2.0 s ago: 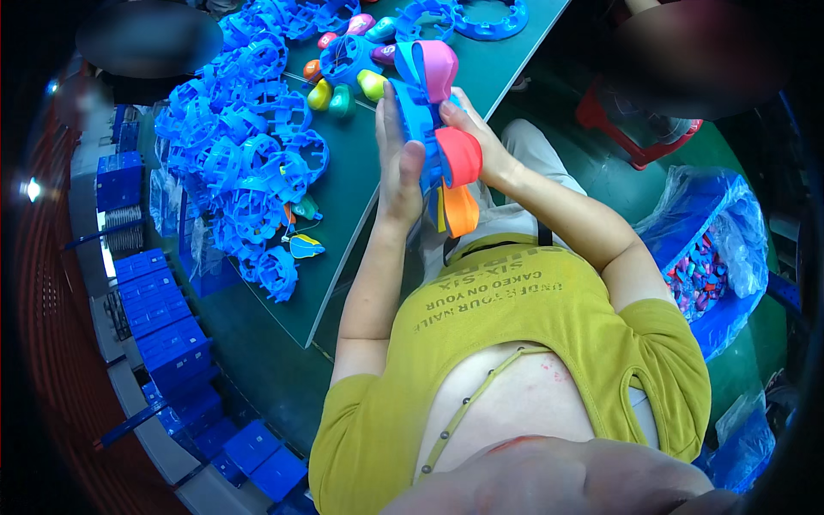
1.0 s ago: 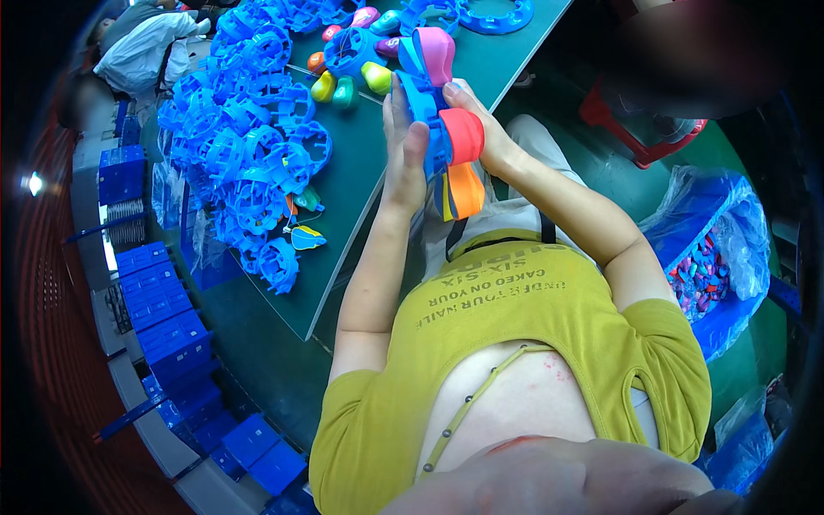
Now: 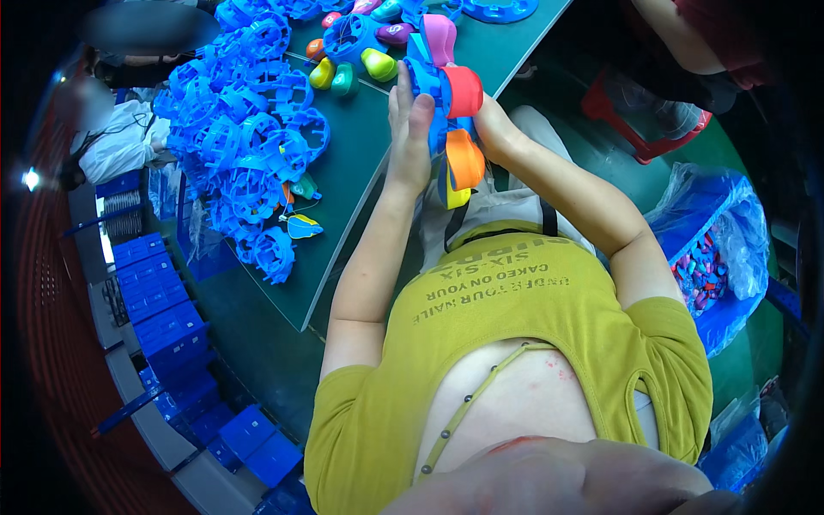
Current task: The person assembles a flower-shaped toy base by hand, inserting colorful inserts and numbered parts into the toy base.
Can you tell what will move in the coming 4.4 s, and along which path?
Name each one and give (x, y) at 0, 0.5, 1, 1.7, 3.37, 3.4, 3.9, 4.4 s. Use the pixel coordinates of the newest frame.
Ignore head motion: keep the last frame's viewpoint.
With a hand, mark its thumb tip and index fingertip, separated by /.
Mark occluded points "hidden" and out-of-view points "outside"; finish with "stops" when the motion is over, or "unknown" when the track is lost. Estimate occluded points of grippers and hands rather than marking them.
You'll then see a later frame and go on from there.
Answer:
blue flower-shaped toy with colorful petals: (442, 100) (440, 111) (436, 108) (433, 116) (424, 119) stops
left hand: (418, 95)/(404, 67) (475, 161)/(380, 66) (448, 159)/(370, 79) (426, 132)/(380, 90) (382, 114)/(389, 83) (383, 115)/(390, 83) (398, 117)/(391, 81) (392, 154)/(376, 80)
right hand: (453, 68)/(433, 74) (467, 83)/(422, 76) (459, 71)/(420, 73) (462, 74)/(423, 90) (436, 84)/(417, 96) (435, 82)/(419, 94) (437, 83)/(415, 96) (438, 75)/(419, 78)

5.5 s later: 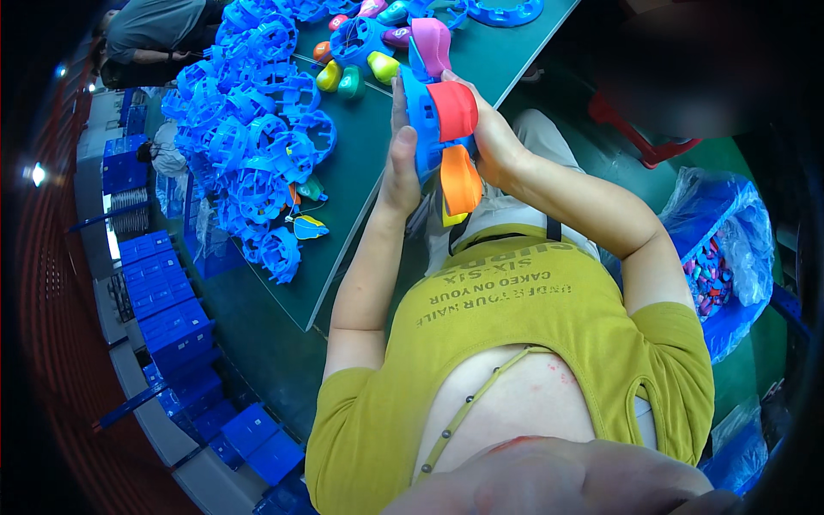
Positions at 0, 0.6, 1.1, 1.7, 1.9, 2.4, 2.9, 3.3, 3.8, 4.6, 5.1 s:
blue flower-shaped toy with colorful petals: (433, 116) (440, 110) (427, 104) (425, 103) (426, 99) (425, 98) (421, 117) (404, 110) (408, 108) (409, 121) (412, 125)
left hand: (403, 129)/(407, 89) (405, 128)/(424, 93) (397, 60)/(427, 63) (400, 60)/(429, 68) (399, 59)/(431, 66) (395, 61)/(427, 63) (424, 202)/(369, 69) (378, 160)/(345, 68) (380, 142)/(355, 72) (377, 153)/(359, 82) (395, 184)/(377, 103)
right hand: (449, 70)/(435, 86) (453, 70)/(434, 86) (439, 46)/(406, 79) (445, 50)/(409, 80) (440, 48)/(408, 82) (439, 46)/(406, 73) (440, 68)/(406, 56) (421, 62)/(380, 72) (422, 57)/(399, 68) (421, 73)/(397, 78) (427, 91)/(401, 78)

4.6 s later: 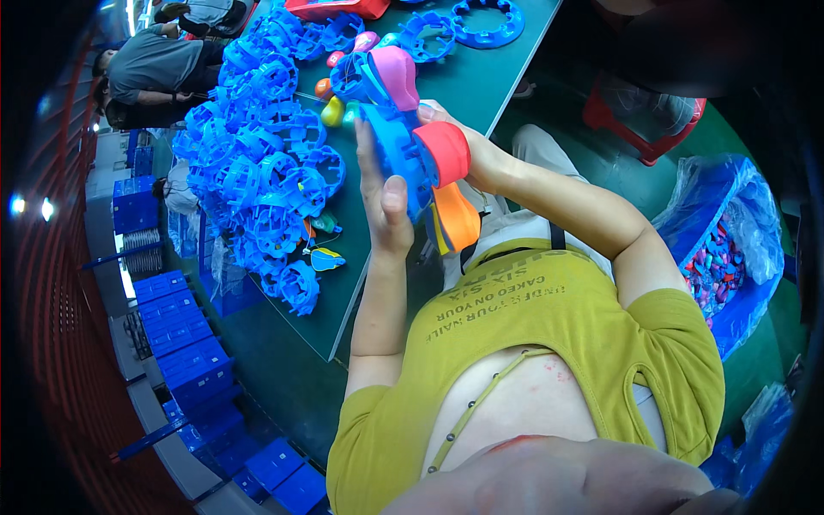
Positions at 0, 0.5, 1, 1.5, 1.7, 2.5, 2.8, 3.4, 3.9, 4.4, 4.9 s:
blue flower-shaped toy with colorful petals: (412, 149) (416, 153) (410, 178) (414, 181) (418, 183) (423, 193) (420, 194) (430, 194) (435, 189) (435, 183) (430, 162)
left hand: (386, 182)/(363, 117) (405, 209)/(381, 135) (405, 209)/(417, 161) (406, 262)/(362, 159) (414, 262)/(371, 160) (414, 248)/(383, 156) (422, 247)/(395, 156) (441, 244)/(407, 156) (443, 237)/(384, 144) (450, 223)/(407, 150) (462, 186)/(384, 127)
right hand: (418, 104)/(397, 110) (425, 120)/(401, 110) (418, 181)/(413, 127) (423, 175)/(412, 131) (427, 177)/(411, 134) (436, 183)/(417, 148) (436, 189)/(418, 148) (444, 191)/(424, 144) (448, 188)/(426, 145) (440, 183)/(429, 147) (447, 125)/(413, 124)

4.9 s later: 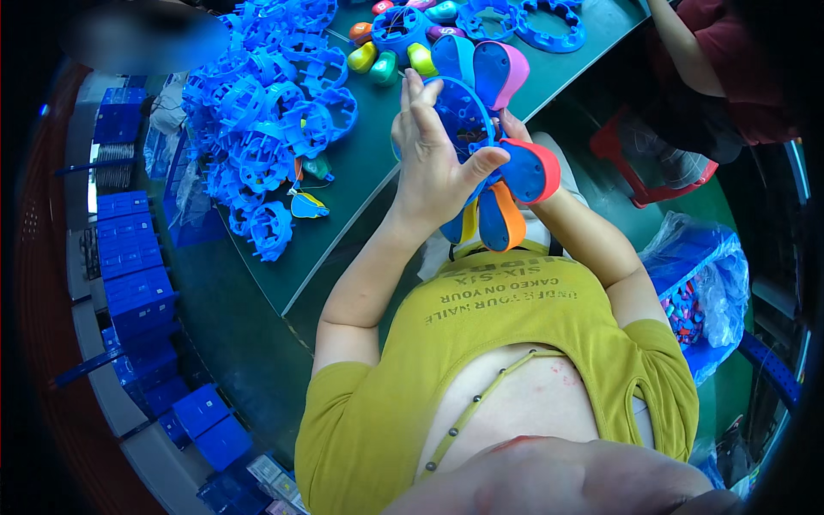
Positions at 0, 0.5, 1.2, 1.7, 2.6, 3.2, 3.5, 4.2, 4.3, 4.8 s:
blue flower-shaped toy with colorful petals: (469, 131) (469, 122) (482, 131) (485, 133) (492, 127) (494, 139) (496, 132) (470, 121) stops
left hand: (507, 166)/(432, 81) (463, 106)/(458, 75) (493, 132)/(497, 85) (514, 184)/(521, 105) (514, 197)/(516, 70) (535, 198)/(540, 100) (527, 201)/(529, 85) (411, 86)/(405, 66) (427, 99)/(415, 71) (433, 119)/(422, 69)
right hand: (497, 102)/(456, 90) (498, 88)/(461, 96) (512, 90)/(460, 102) (514, 91)/(472, 103) (508, 95)/(461, 95) (524, 94)/(481, 99) (522, 78)/(468, 81) (523, 67)/(453, 75) (517, 69)/(459, 73) (511, 73)/(464, 76)

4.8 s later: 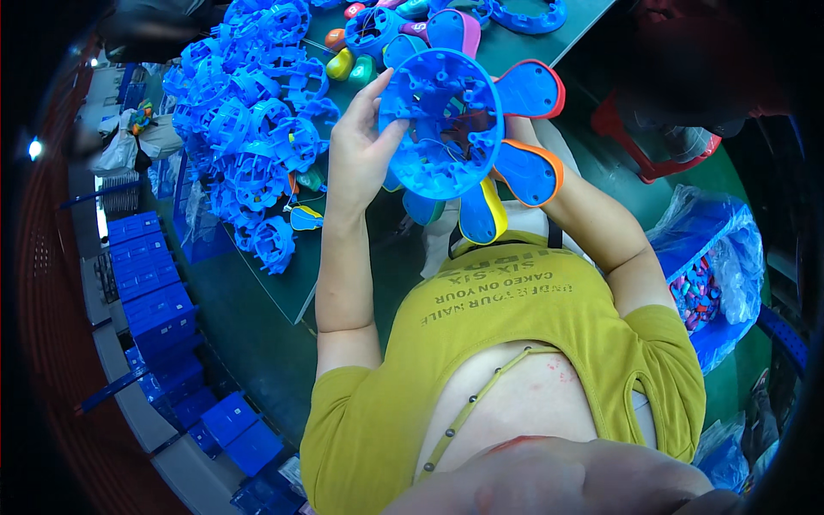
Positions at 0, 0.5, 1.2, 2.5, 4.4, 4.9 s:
left hand: (409, 125)/(392, 75) (413, 124)/(392, 75) (421, 106)/(406, 58) (452, 170)/(398, 60) (459, 196)/(399, 57) (464, 201)/(404, 64)
right hand: (482, 66)/(434, 76) (481, 59)/(435, 72) (486, 60)/(426, 79) (458, 73)/(424, 87) (465, 67)/(419, 90) (479, 73)/(430, 64)

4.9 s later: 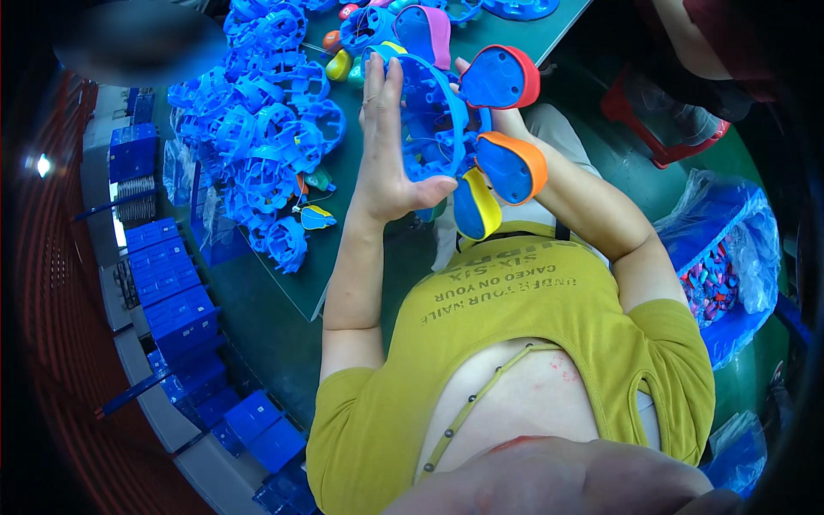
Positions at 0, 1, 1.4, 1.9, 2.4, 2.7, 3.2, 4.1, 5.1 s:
blue flower-shaped toy with colorful petals: (445, 124) (439, 119) (439, 125) (449, 121) (455, 112) (457, 112) (461, 114) (457, 113) (426, 100)
left hand: (459, 194)/(391, 63) (455, 182)/(389, 62) (455, 204)/(372, 63) (474, 195)/(397, 62) (497, 150)/(430, 47) (500, 140)/(440, 45) (488, 131)/(439, 52) (446, 160)/(424, 55) (366, 109)/(405, 83)
right hand: (467, 65)/(421, 60) (462, 62)/(422, 79) (478, 67)/(434, 81) (469, 65)/(425, 80) unknown

